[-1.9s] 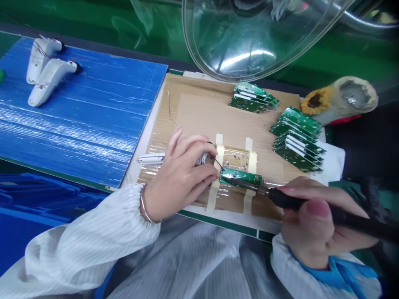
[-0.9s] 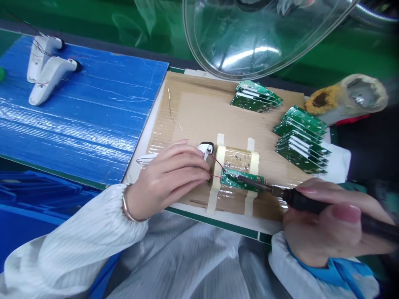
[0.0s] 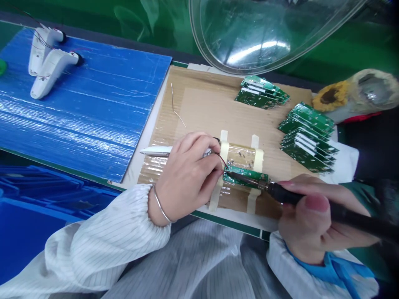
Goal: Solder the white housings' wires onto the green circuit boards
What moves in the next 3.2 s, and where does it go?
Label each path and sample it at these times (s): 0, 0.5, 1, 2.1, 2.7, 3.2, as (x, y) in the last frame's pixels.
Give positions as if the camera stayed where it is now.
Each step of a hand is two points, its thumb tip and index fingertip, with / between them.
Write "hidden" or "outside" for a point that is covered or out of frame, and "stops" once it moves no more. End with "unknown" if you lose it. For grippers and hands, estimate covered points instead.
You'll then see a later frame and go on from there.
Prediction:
black soldering iron: (321, 206) (314, 205) (322, 213) (329, 208) (355, 207) (288, 219)
white housing with wires: (180, 151) (180, 150) (180, 151) hidden hidden (185, 158)
left hand: (219, 168)/(222, 172) (219, 167)/(222, 169) (222, 164)/(219, 170) (227, 162)/(224, 167) (226, 163)/(223, 167) (175, 191)/(188, 173)

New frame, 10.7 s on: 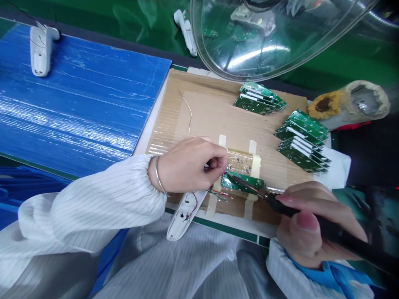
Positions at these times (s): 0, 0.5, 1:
black soldering iron: (309, 220) (311, 214) (321, 220)
right hand: (283, 209)/(282, 202) (298, 200)/(289, 196) (325, 202)/(313, 201)

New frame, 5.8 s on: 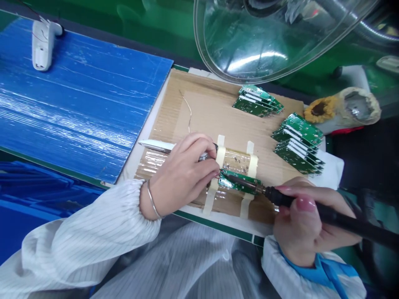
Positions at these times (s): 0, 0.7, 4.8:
black soldering iron: (309, 208) (292, 224) hidden
white housing with wires: (175, 149) (174, 151) (213, 211)
left hand: (218, 171)/(217, 173) (204, 169)/(208, 167) (224, 194)/(239, 198)
right hand: (298, 196)/(286, 192) (261, 200)/(273, 182) unknown

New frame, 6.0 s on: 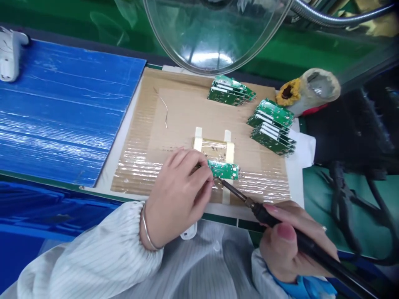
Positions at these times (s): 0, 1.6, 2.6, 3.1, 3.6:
black soldering iron: (293, 236) (299, 220) (285, 214) (276, 210) (272, 217)
white housing with wires: (190, 212) (189, 208) (183, 203) stops
green circuit board: (221, 170) (220, 170) (221, 172) (220, 183) (216, 184)
left hand: (210, 180)/(211, 182) (199, 183)/(206, 175) (186, 181)/(200, 169) (176, 190)/(201, 183) (184, 191)/(186, 193)
right hand: (277, 222)/(271, 208) (267, 218)/(277, 196) unknown

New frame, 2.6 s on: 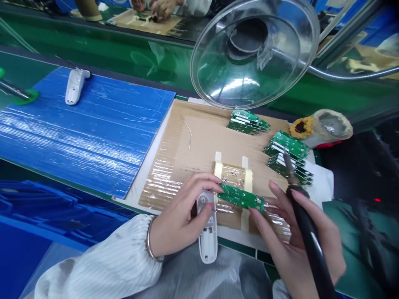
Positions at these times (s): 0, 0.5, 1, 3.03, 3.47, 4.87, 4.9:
black soldering iron: (309, 250) (300, 245) (297, 252) hidden hidden (276, 211) (276, 211)
white housing with wires: (207, 226) (206, 222) (206, 223) (110, 46) stops
white housing with wires: (75, 86) (75, 86) (75, 86) (70, 80) (159, 131) (192, 220) (191, 220)
green circuit board: (241, 199) (238, 209) (235, 209) (125, 29) stops
left hand: (209, 204)/(224, 194) (198, 211)/(224, 208) (206, 213)/(207, 215) (77, 70)/(72, 64) (136, 139)/(144, 127) (229, 185)/(227, 186) (229, 185)/(227, 187)

